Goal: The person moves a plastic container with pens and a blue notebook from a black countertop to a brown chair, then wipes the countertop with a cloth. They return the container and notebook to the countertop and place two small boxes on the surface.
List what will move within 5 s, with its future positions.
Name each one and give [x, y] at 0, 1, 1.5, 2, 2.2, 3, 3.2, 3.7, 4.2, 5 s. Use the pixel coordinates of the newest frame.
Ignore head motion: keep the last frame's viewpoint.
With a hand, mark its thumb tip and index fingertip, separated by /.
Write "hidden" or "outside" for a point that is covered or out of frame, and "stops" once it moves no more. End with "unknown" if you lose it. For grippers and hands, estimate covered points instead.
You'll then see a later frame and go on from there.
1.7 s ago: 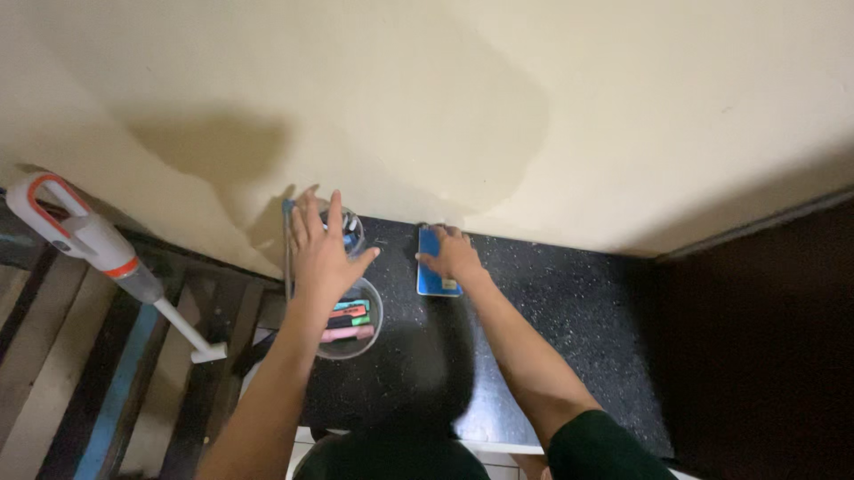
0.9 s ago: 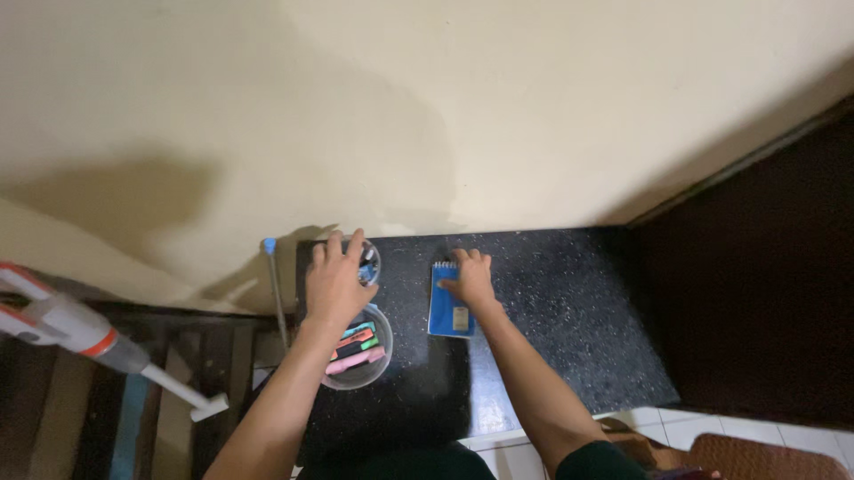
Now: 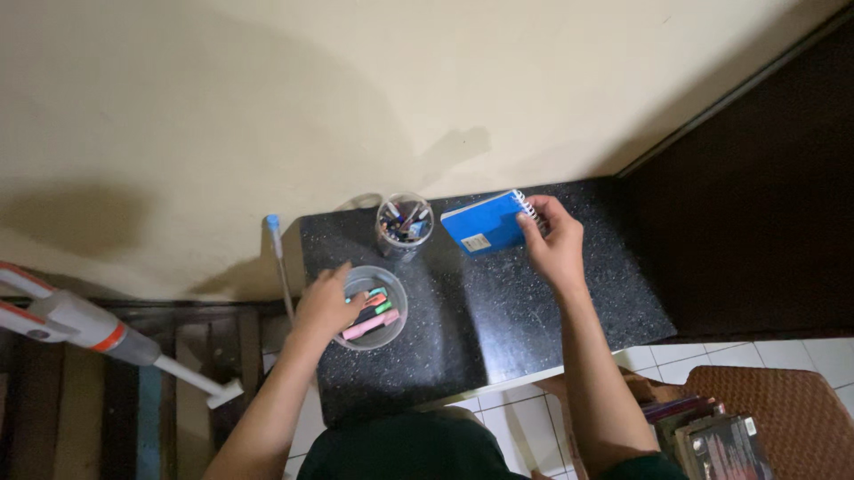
blue spiral notebook: [486, 224] [435, 306] [425, 311] [425, 311] [425, 311] [437, 310] [440, 310] [483, 329] [629, 378] outside
round plastic tub of highlighters: [368, 308] [427, 321] [419, 317] [421, 319] [421, 317] [430, 319] [435, 319] [485, 341] [624, 395] outside
small light-blue eraser: hidden [390, 274] [390, 274] [390, 274] [391, 272] [410, 326] [416, 343] [469, 369] hidden hidden
left hand: [361, 296]/[344, 262] [415, 311]/[409, 269] [391, 301]/[385, 263] [384, 285]/[386, 265] [387, 279]/[391, 258] [420, 337]/[428, 318] [432, 347]/[429, 293] [471, 381]/[479, 291] [622, 437]/[656, 354] outside
right hand: [522, 216]/[526, 207] [445, 286]/[453, 263] [446, 321]/[471, 290] [455, 325]/[467, 292] [457, 328]/[469, 297] [463, 322]/[465, 307] [470, 321]/[471, 308] [518, 348]/[523, 329] [666, 420]/[680, 398] outside

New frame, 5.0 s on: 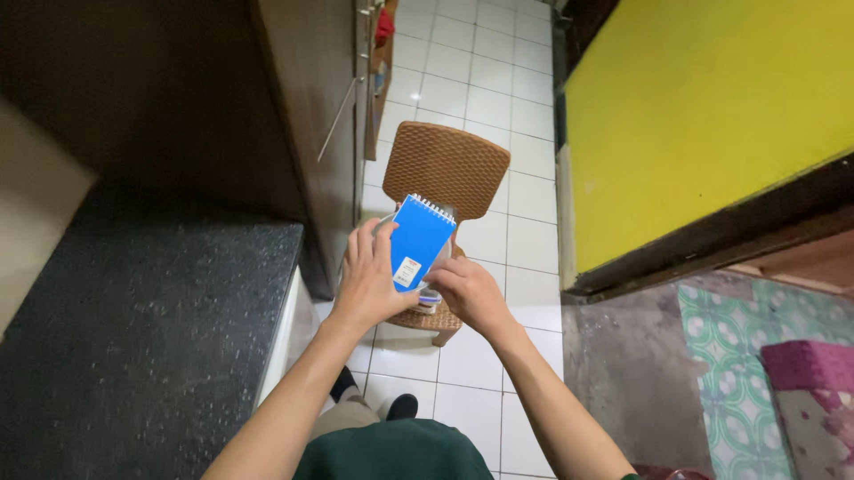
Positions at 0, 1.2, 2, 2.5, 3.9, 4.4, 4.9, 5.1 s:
blue spiral notebook: [418, 241] [447, 200] [435, 211] stops
round plastic tub of highlighters: [418, 256] [436, 208] [424, 216] stops
clear jar of pens: outside outside outside outside outside outside [98, 366] [204, 329]
left hand: [415, 294]/[391, 224] [429, 178]/[402, 127] [382, 183]/[345, 137] [183, 276]/[99, 256] outside outside outside [68, 451]/outside
right hand: [435, 285]/[428, 279] [460, 227]/[450, 219] [401, 189]/[398, 162] [230, 254]/[194, 217] outside outside [82, 433]/[66, 428] [206, 385]/[195, 377]

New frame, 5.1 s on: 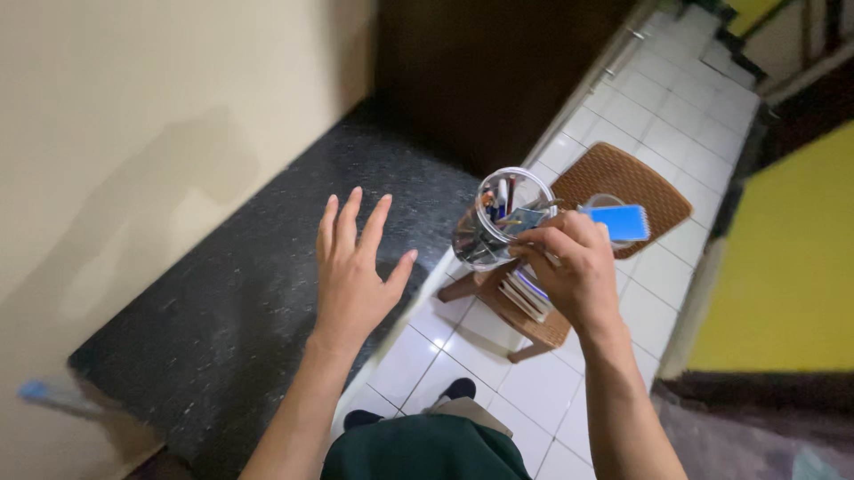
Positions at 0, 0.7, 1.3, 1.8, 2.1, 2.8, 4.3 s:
clear jar of pens: [504, 217] [781, 243] [681, 278] [621, 303] [617, 300] [684, 277] hidden
left hand: [412, 258]/[387, 200] [679, 241]/[691, 182] [713, 249]/[722, 199] [665, 266]/[668, 224] [662, 267]/[662, 228] [644, 250]/[635, 200] outside
right hand: [520, 253]/[526, 240] [771, 279]/[789, 271] [671, 296]/[682, 293] [618, 318]/[622, 315] [611, 314]/[616, 312] [697, 249]/[727, 225] outside

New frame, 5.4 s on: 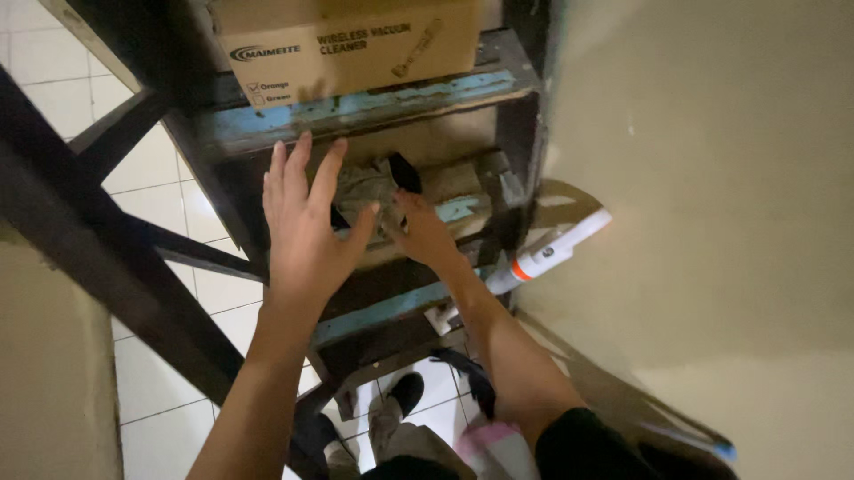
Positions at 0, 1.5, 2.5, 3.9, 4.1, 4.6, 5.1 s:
gray wiping cloth: [370, 195] [455, 253] outside outside outside outside outside
left hand: [370, 209]/[339, 143] [444, 270]/[438, 216] outside outside outside outside outside
right hand: [384, 224]/[395, 190] [477, 265]/[470, 238] outside outside outside outside outside

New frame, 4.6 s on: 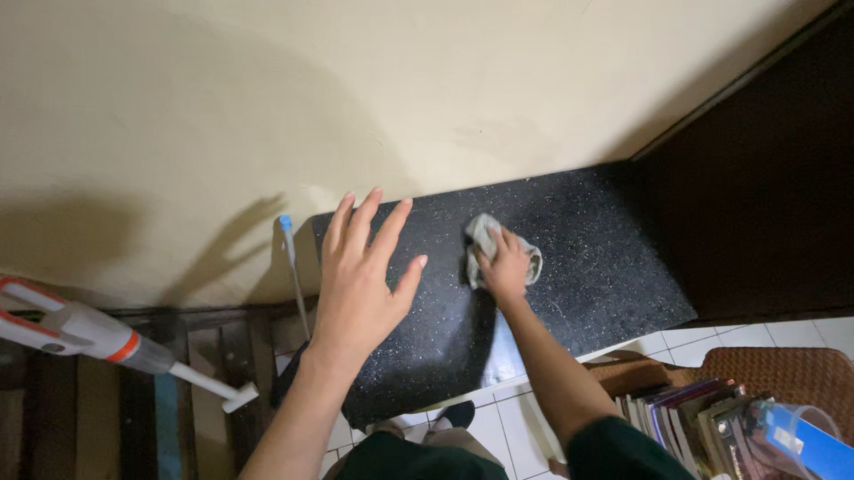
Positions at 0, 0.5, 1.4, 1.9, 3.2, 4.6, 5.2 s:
gray wiping cloth: [500, 255] [463, 318] [553, 282] [538, 306] [534, 273] [470, 268] [488, 230]
left hand: [420, 261]/[407, 204] [421, 260]/[406, 200] [468, 255]/[466, 194] [534, 219]/[530, 159] [562, 206]/[553, 149] [476, 222]/[455, 165] [431, 228]/[411, 170]
right hand: [477, 250]/[488, 228] [447, 340]/[446, 301] [535, 275]/[544, 253] [518, 321]/[515, 291] [512, 311]/[511, 266] [442, 297]/[442, 254] [453, 239]/[475, 202]

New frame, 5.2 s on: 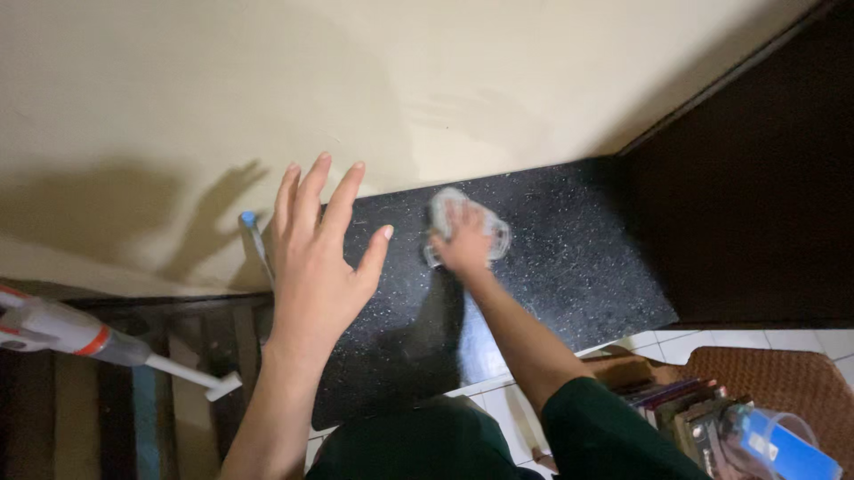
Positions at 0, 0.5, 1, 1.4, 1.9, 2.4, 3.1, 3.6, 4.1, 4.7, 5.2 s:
gray wiping cloth: [464, 229] [457, 258] [377, 321] [442, 240] [456, 299] [455, 310] [517, 280] [535, 219] [592, 206] [606, 210] [522, 257]
left hand: [384, 232]/[359, 170] [370, 235]/[349, 169] [373, 237]/[357, 173] [381, 242]/[369, 179] [400, 239]/[390, 177] [467, 226]/[459, 163] [578, 189]/[576, 124] [576, 187]/[577, 125] [556, 187]/[551, 126] [546, 183]/[533, 125] [545, 187]/[535, 127]
right hand: [428, 238]/[451, 200] [426, 278]/[436, 236] [348, 356]/[338, 307] [409, 248]/[429, 212] [431, 320]/[440, 274] [439, 342]/[437, 294] [496, 308]/[495, 265] [505, 228]/[535, 192] [560, 203]/[580, 178] [574, 208]/[596, 182] [503, 284]/[499, 245]

